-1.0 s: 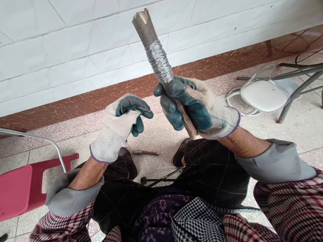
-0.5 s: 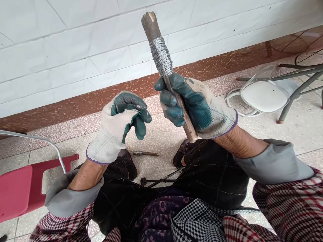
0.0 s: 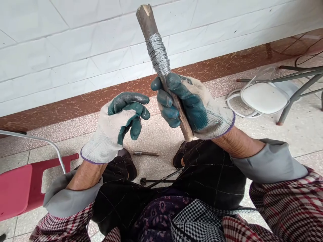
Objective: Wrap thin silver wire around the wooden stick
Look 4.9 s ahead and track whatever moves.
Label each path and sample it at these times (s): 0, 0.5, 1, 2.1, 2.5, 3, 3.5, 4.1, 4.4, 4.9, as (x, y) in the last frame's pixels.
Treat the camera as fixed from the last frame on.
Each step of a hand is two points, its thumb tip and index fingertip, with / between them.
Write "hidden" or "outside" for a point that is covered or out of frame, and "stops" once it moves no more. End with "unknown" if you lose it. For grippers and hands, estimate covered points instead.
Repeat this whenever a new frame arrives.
wooden stick wrapped with silver wire: (165, 73) (165, 67) (166, 66) (165, 66) (168, 65) (171, 69) (172, 72) (173, 71) (172, 70) (174, 74)
left hand: (143, 109)/(144, 103) (146, 103)/(142, 104) (142, 100)/(141, 103) (149, 108)/(146, 104) (148, 107)/(148, 102) (134, 106)/(134, 84) (140, 113)/(140, 96) (141, 113)/(144, 110) (137, 107)/(128, 119) (140, 111)/(135, 107)
right hand: (165, 76)/(156, 87) (164, 76)/(156, 87) (165, 73)/(156, 84) (164, 76)/(154, 87) (167, 73)/(159, 84) (176, 68)/(162, 80) (170, 65)/(163, 80) (171, 69)/(164, 79) (172, 67)/(163, 80) (172, 70)/(165, 78)

